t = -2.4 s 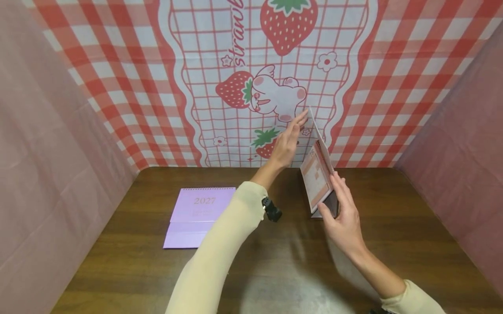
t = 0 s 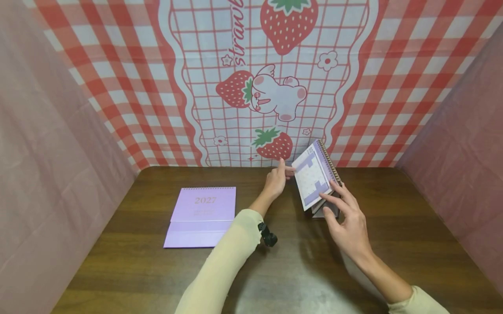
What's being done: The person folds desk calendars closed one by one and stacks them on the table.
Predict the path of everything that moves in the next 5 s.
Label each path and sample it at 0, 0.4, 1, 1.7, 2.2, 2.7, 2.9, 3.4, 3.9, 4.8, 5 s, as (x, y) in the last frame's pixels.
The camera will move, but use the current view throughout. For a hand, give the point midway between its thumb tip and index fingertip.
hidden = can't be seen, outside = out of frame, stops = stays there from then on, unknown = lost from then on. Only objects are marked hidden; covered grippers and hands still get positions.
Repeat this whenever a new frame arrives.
left hand: (293, 165) (300, 163) (318, 155) (330, 160) stops
right hand: (326, 201) (326, 202) (342, 198) (341, 202) (342, 201) (345, 199) (346, 199) (344, 200) (345, 200) (348, 196) (350, 194)

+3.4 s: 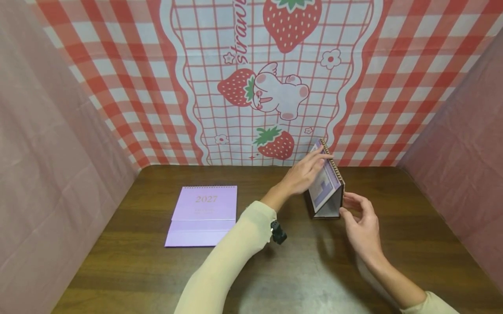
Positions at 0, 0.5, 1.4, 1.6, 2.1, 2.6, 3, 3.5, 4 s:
left hand: (333, 159) (333, 159) (332, 158) (332, 158) (332, 158) (331, 156) (325, 138) (317, 124) (317, 124)
right hand: (346, 200) (348, 199) (350, 195) (352, 193) (354, 187) (350, 182) (344, 183) (338, 184) (336, 185)

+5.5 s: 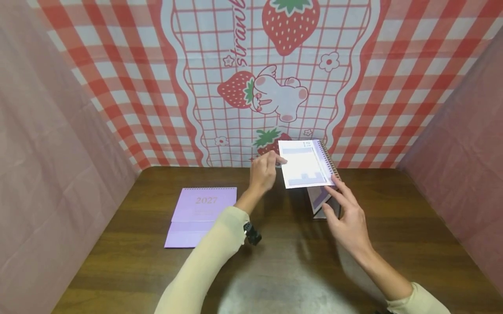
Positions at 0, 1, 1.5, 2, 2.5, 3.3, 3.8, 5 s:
left hand: (284, 157) (301, 172) (307, 174) (311, 176) (311, 171) (324, 161) (333, 162) (335, 166)
right hand: (328, 195) (325, 202) (323, 204) (323, 202) (331, 194) (345, 201) (342, 204) (342, 206)

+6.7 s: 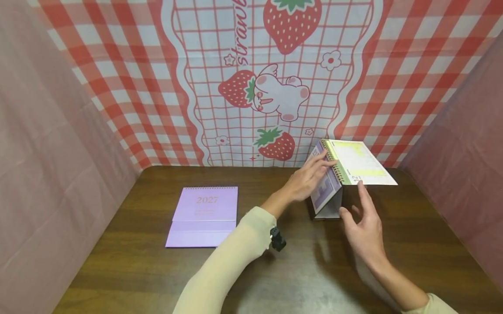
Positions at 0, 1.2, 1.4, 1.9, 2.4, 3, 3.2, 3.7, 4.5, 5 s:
brown spiral desk calendar: (329, 179) (327, 178) (326, 178) (324, 178) (321, 178) stops
left hand: (336, 163) (331, 158) (329, 152) (313, 128) (311, 128) (299, 136) (297, 139) (292, 147) (295, 162) (302, 169)
right hand: (353, 194) (345, 185) (342, 184) (336, 185) (329, 187) (331, 188) (332, 189) (329, 193) (323, 202) (325, 203)

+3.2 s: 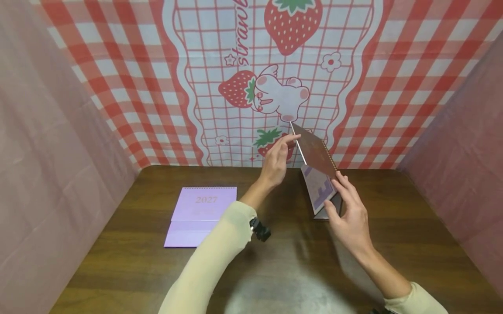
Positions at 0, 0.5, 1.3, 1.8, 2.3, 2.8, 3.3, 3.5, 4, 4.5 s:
left hand: (297, 139) (291, 148) (294, 163) (301, 170) (305, 171) (308, 172) (307, 159) (308, 158) (308, 155) (309, 152)
right hand: (332, 190) (328, 194) (323, 202) (324, 204) (327, 204) (326, 203) (335, 198) (336, 198) (333, 198) (332, 198)

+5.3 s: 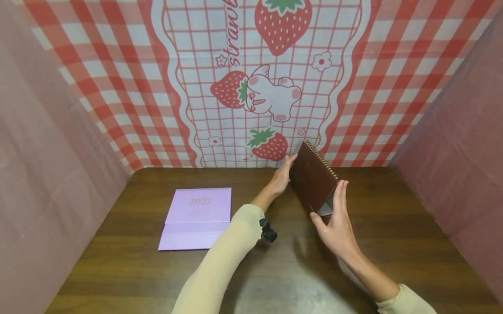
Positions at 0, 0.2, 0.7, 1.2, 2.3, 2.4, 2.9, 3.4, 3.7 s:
left hand: (298, 154) (295, 156) (288, 159) (287, 155) (282, 160) stops
right hand: (330, 195) (333, 194) (336, 190) (339, 190) (338, 184) stops

